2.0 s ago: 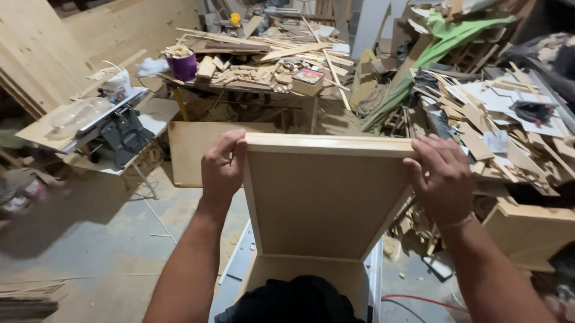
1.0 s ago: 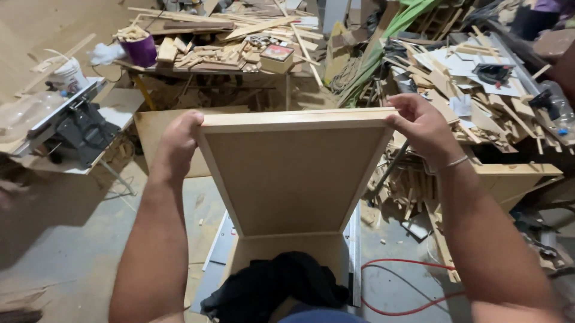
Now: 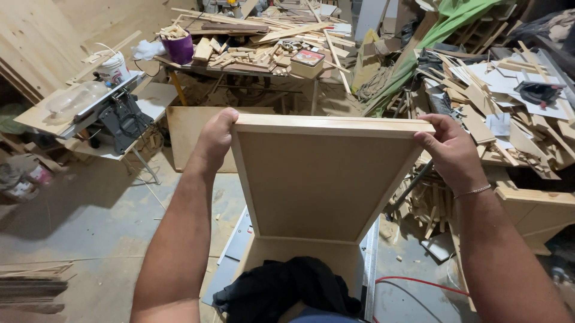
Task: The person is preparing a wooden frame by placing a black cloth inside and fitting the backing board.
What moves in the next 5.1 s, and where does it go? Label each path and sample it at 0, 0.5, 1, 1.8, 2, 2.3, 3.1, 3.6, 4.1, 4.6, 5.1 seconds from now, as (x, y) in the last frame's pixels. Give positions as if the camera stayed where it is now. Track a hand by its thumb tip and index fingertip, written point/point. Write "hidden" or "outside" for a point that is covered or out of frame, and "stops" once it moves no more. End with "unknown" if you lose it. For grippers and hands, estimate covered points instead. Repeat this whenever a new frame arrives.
wood-framed MDF panels: (317, 179) (317, 178) (320, 177) (319, 179) (320, 179) (318, 181) (306, 180) (309, 182) (306, 184) (300, 183) (306, 178)
left hand: (233, 114)/(233, 126) (233, 111)/(233, 125) (238, 111)/(242, 123) (249, 117)/(248, 124) (248, 116)/(247, 125) (249, 114)/(248, 122) (244, 179)/(241, 164) (256, 200)/(257, 194) (256, 194)/(256, 191) (244, 183)/(237, 170) (248, 207)/(254, 199)
right hand: (417, 133)/(419, 121) (417, 131)/(419, 120) (405, 141)/(430, 108) (397, 145)/(439, 108) (397, 147)/(439, 110) (397, 145)/(436, 111) (307, 139)/(320, 119) (276, 137)/(280, 112) (342, 143)/(358, 118) (386, 144)/(406, 121) (353, 145)/(366, 122)

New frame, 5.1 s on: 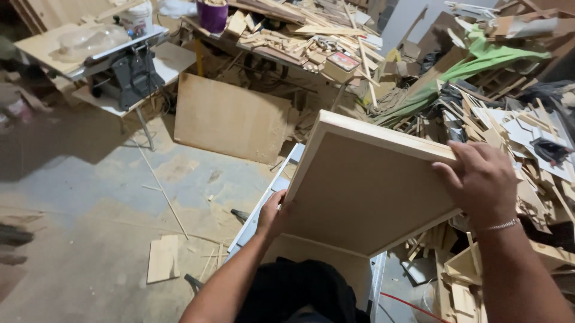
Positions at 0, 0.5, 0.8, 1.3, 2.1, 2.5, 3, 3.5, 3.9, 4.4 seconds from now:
wood-framed MDF panels: (367, 184) (406, 172) (375, 193) (335, 213) (348, 219) (350, 214) (345, 212) (343, 210) (348, 210) (344, 208)
left hand: (294, 200)/(293, 191) (296, 180)/(305, 168) (348, 168)/(335, 153) (335, 196)/(336, 180) (363, 206)/(375, 195) (306, 177)/(298, 161) (251, 158)/(244, 147) (242, 149)/(238, 140) (319, 185)/(315, 158) (339, 191)/(321, 176)
right hand: (435, 163)/(451, 143) (511, 168)/(505, 172) (468, 224)/(470, 215) (401, 253)/(402, 249) (457, 233)/(458, 222) (458, 229)/(458, 221) (457, 229)/(462, 217) (459, 231)/(458, 215) (454, 231)/(451, 216) (458, 231)/(458, 219)

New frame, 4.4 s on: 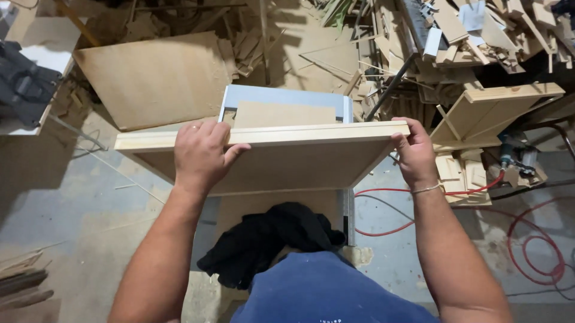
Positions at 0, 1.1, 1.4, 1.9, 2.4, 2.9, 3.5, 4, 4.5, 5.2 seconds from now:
wood-framed MDF panels: (265, 160) (264, 160) (266, 160) (265, 158) (277, 150) (270, 145) (286, 149) (304, 149) (298, 149) (274, 170)
black cloth: (268, 235) (268, 235) (268, 235) (268, 235) (267, 237) (280, 239) (275, 240) stops
left hand: (249, 147)/(225, 135) (249, 141)/(224, 133) (249, 141)/(224, 134) (249, 138)/(223, 127) (243, 132)/(218, 124) (225, 123)/(211, 116) (219, 135)/(196, 127) (230, 138)/(205, 132) (240, 137)/(243, 115) (193, 154)/(181, 133)
right hand: (396, 134)/(397, 117) (375, 138)/(394, 114) (384, 136)/(408, 112) (378, 148)/(398, 130) (314, 237)/(316, 231) (326, 240)/(323, 236) (358, 174)/(374, 154) (381, 168)/(398, 139) (375, 142)/(385, 118) (393, 125)/(385, 123)

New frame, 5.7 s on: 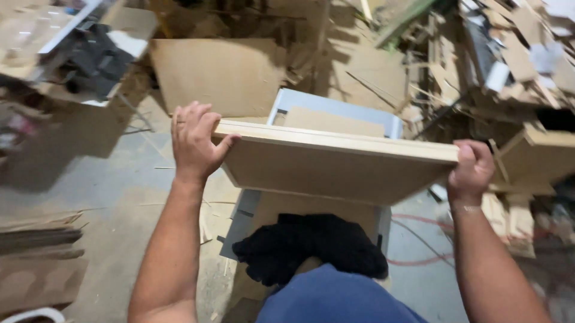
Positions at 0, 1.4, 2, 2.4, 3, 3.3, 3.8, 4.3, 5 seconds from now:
wood-framed MDF panels: (328, 166) (329, 155) (331, 167) (325, 171) (318, 175) (317, 204) (313, 209) (315, 208) (322, 205)
black cloth: (307, 244) (363, 249) (421, 254) (420, 217) (424, 232) (427, 271) (408, 256) (409, 253) (430, 289)
left hand: (239, 136)/(219, 123) (332, 141)/(316, 126) (332, 163)/(316, 144) (250, 154)/(227, 123) (216, 145)/(220, 156) (238, 148)/(238, 163) (247, 166)/(241, 172) (249, 169)/(243, 173) (244, 193)/(241, 203)
right hand: (466, 149)/(458, 145) (382, 241)/(379, 242) (450, 225)/(471, 209) (421, 193)/(424, 189) (423, 199)/(424, 192) (413, 221)/(411, 226) (392, 218)/(392, 229) (389, 215)/(389, 226) (432, 297)/(442, 299)

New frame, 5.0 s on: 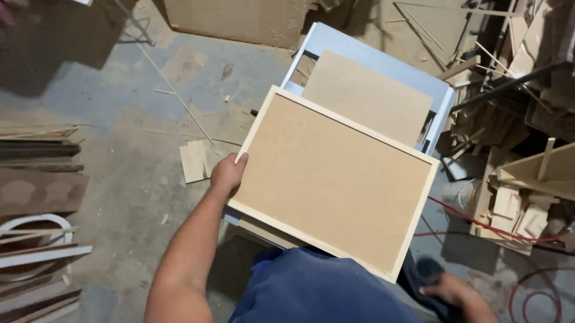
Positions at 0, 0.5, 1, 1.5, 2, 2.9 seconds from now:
wood-framed MDF panels: (332, 182) (315, 173) (309, 179) (324, 176) (320, 175) (320, 180)
black cloth: (422, 283) (451, 252) (344, 167) (347, 163) (347, 163) (393, 94)
left hand: (246, 153)/(242, 163) (227, 180)/(223, 177) (235, 177)/(230, 183) (270, 107)/(266, 108) (263, 113)/(259, 115) (219, 201)/(214, 201)
right hand: (421, 288)/(430, 292) (495, 233)/(497, 229) (338, 206)/(349, 175) (339, 204)/(351, 175) (340, 205)/(348, 176) (416, 100)/(418, 85)

